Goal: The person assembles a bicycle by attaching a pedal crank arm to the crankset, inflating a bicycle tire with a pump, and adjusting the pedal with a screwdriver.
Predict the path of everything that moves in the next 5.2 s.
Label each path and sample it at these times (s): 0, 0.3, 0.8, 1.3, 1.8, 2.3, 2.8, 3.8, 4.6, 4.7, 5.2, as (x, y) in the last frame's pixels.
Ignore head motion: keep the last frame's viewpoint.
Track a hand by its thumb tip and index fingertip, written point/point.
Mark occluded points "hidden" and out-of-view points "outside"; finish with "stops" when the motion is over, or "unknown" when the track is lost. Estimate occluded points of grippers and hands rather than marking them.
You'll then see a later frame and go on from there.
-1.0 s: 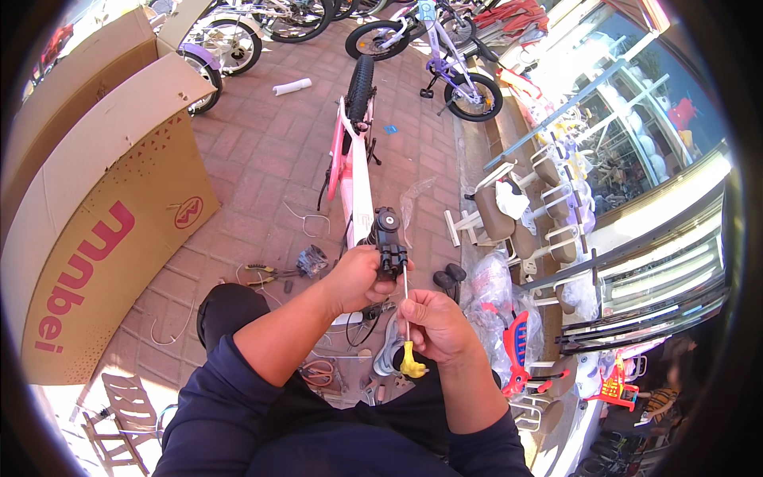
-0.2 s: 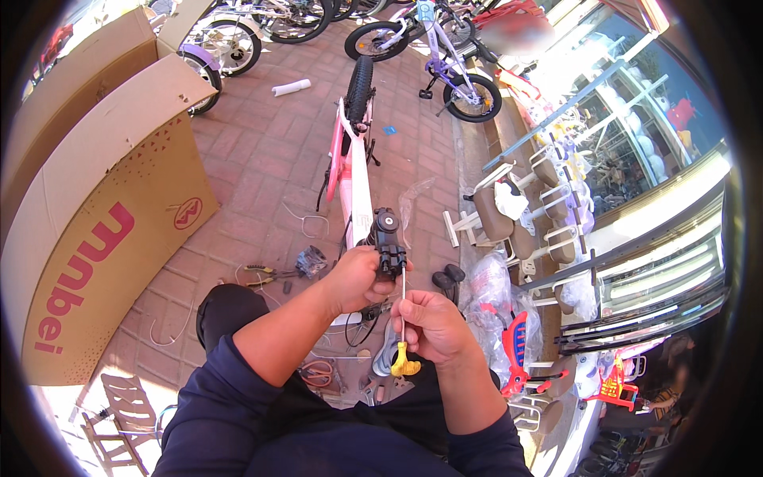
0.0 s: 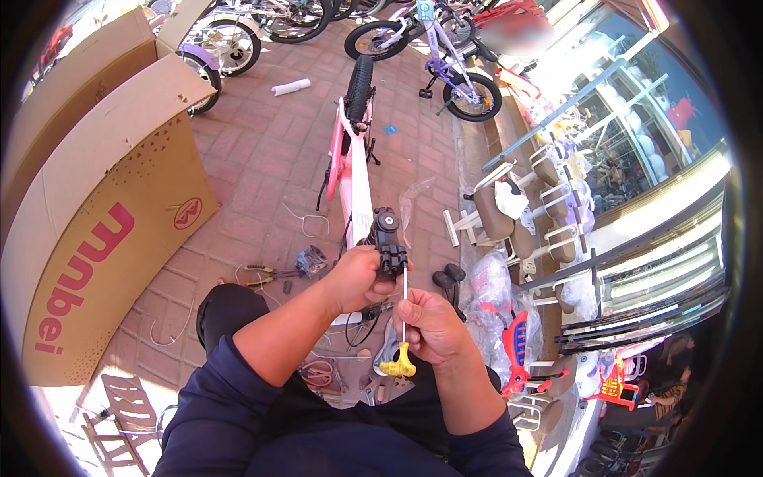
yellow T-handle hex key: (403, 346) (402, 345) (398, 343) (403, 320) (402, 354) (343, 379) (341, 350) hidden hidden hidden hidden
black stem faceplate: (391, 261) (390, 261) (391, 263) (393, 269) (394, 311) (344, 353) hidden hidden hidden (347, 350) (347, 350)
black handlebar with brake levers: hidden hidden hidden hidden (364, 303) (364, 303) (364, 303) (350, 302) (407, 322) (452, 333) (532, 354)
white foam sleeve: (347, 317) (347, 317) (347, 317) (347, 317) (347, 317) (347, 317) (347, 317) (346, 309) (392, 335) (439, 345) (526, 364)
pink and white bicycle frame: (356, 179) (355, 179) (355, 179) (354, 178) (358, 174) (365, 189) (378, 194) (367, 183) (356, 171) (358, 168) (357, 164)
left hand: (392, 260)/(408, 264) (390, 260)/(406, 264) (391, 262)/(408, 264) (391, 261)/(404, 264) (384, 265)/(365, 254) (361, 263)/(350, 218) (367, 270)/(339, 218) (361, 271)/(357, 222) (377, 255)/(374, 213) (373, 252)/(373, 211) (375, 247)/(374, 207)
right hand: (404, 299)/(402, 311) (401, 296)/(401, 310) (400, 302)/(399, 304) (391, 279)/(393, 275) (397, 312)/(401, 319) (339, 353)/(343, 358) (353, 325)/(351, 331) (337, 323)/(341, 328) (401, 314)/(407, 307) (437, 309)/(451, 296) (546, 337)/(578, 313)

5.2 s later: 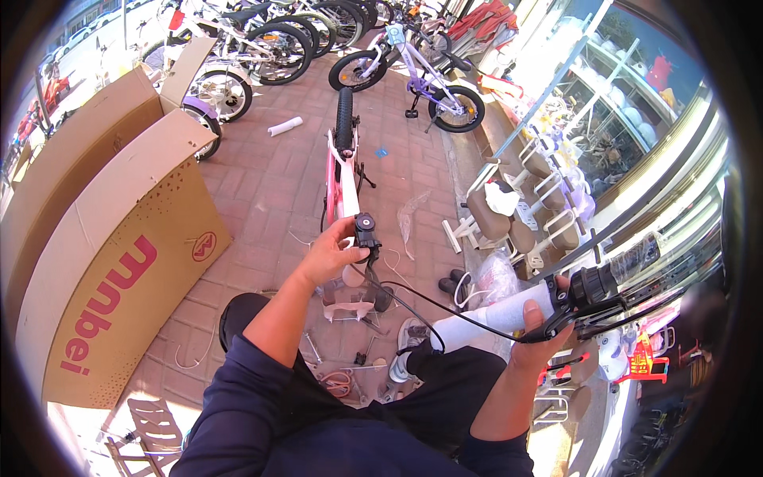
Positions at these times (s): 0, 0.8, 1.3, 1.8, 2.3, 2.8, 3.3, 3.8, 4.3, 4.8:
yellow T-handle hex key: hidden hidden hidden hidden hidden (435, 354) (431, 364) (456, 358) (481, 350) (506, 342)
black handlebar with brake levers: (507, 317) (475, 345) (468, 346) (458, 322) (490, 315) (532, 316) (530, 318) (476, 326) (503, 323) (571, 313)
white foam sleeve: (491, 321) (468, 353) (467, 354) (459, 324) (474, 317) (472, 323) (472, 328) (446, 332) (472, 331) (527, 312)
pink and white bicycle frame: (345, 185) (341, 197) (340, 196) (344, 202) stops
left hand: (365, 251)/(361, 218) (356, 279)/(352, 252) (349, 279)/(349, 239) (365, 371)/(367, 349) (405, 399)/(397, 352) (378, 380)/(405, 378) (377, 383)/(402, 383) (382, 394)/(386, 367) (382, 399)/(391, 357) (379, 396)/(404, 377)
right hand: (529, 306)/(561, 279) (495, 330)/(513, 293) (487, 319)/(503, 286) (477, 273)/(481, 268) (472, 260)/(477, 264) (464, 307)/(456, 312) (453, 317)/(445, 324) (431, 322)/(428, 327) (453, 337)/(453, 339) (553, 314)/(537, 310)

